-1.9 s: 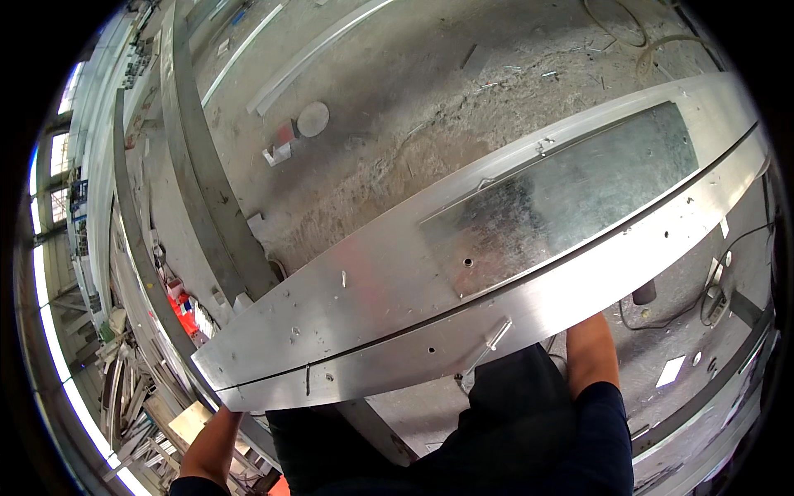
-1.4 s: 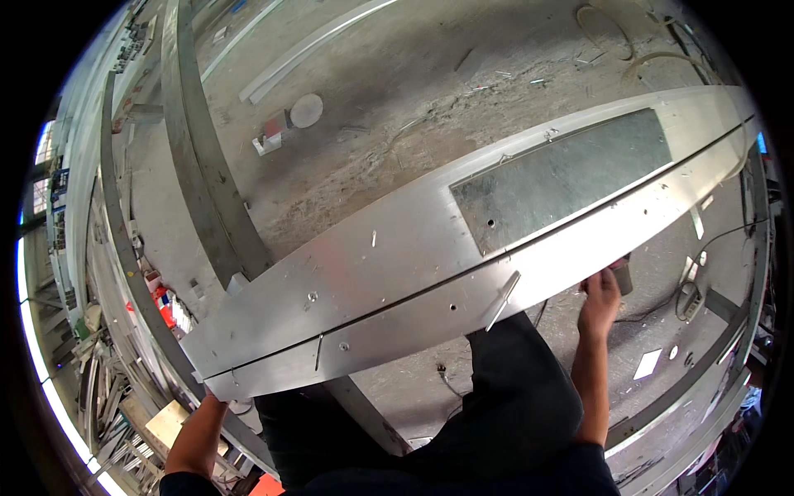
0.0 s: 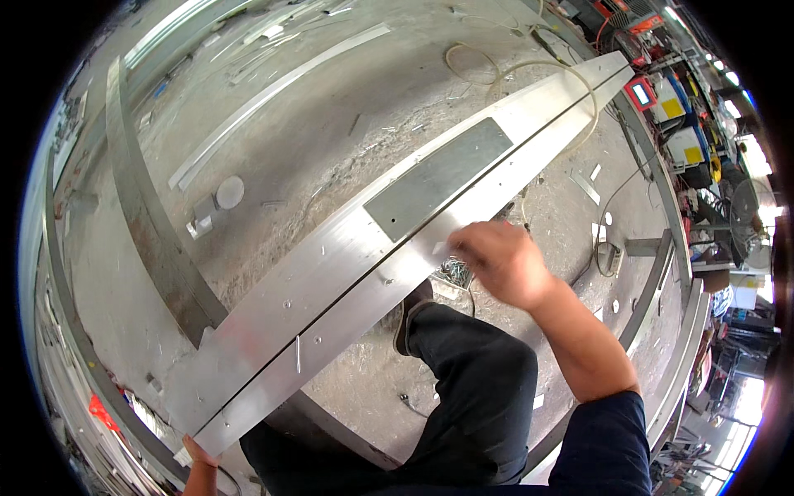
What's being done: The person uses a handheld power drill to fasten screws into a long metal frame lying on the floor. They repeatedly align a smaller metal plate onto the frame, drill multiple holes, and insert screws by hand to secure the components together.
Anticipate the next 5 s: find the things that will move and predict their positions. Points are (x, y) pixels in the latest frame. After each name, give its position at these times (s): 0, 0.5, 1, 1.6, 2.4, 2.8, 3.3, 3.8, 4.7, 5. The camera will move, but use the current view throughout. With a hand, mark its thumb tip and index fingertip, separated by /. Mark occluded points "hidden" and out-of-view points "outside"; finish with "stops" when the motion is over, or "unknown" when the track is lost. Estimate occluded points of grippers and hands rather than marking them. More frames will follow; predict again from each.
thin silver rivet: (442, 248) (502, 171) (489, 175) (489, 173) (484, 175) (485, 174) (491, 175) (485, 181) stops
long narrow aluminium beam: (444, 232) (420, 234) (399, 232) (393, 236) (385, 236) stops
left hand: (198, 426)/(201, 412) (211, 427)/(205, 414) (178, 419)/(185, 406) stops
right hand: (465, 247)/(458, 233) (512, 171)/(507, 172) (506, 175)/(502, 175) (503, 174)/(502, 175) (501, 175)/(500, 173) (503, 177)/(501, 174) (507, 174)/(503, 172) (505, 183)/(502, 178) stops

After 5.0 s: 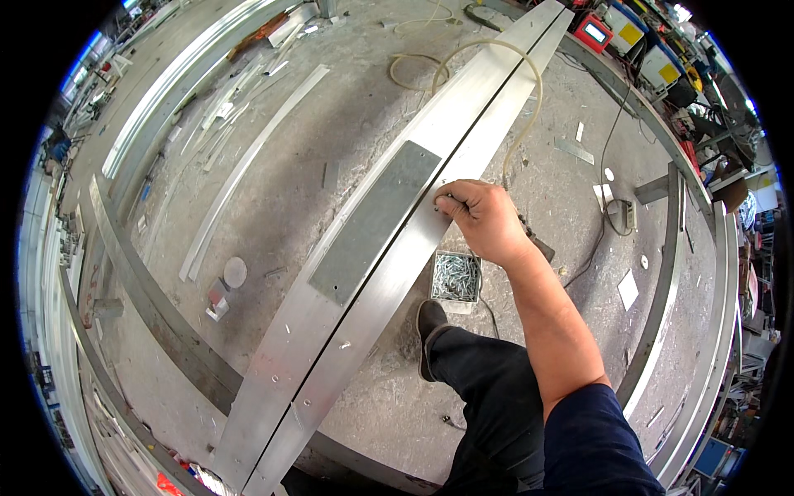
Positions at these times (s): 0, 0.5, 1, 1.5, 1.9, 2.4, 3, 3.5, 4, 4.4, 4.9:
long narrow aluminium beam: (390, 273) (391, 275) (408, 270) (397, 271) (393, 271) (394, 271) (393, 271) (394, 272) (399, 269) stops

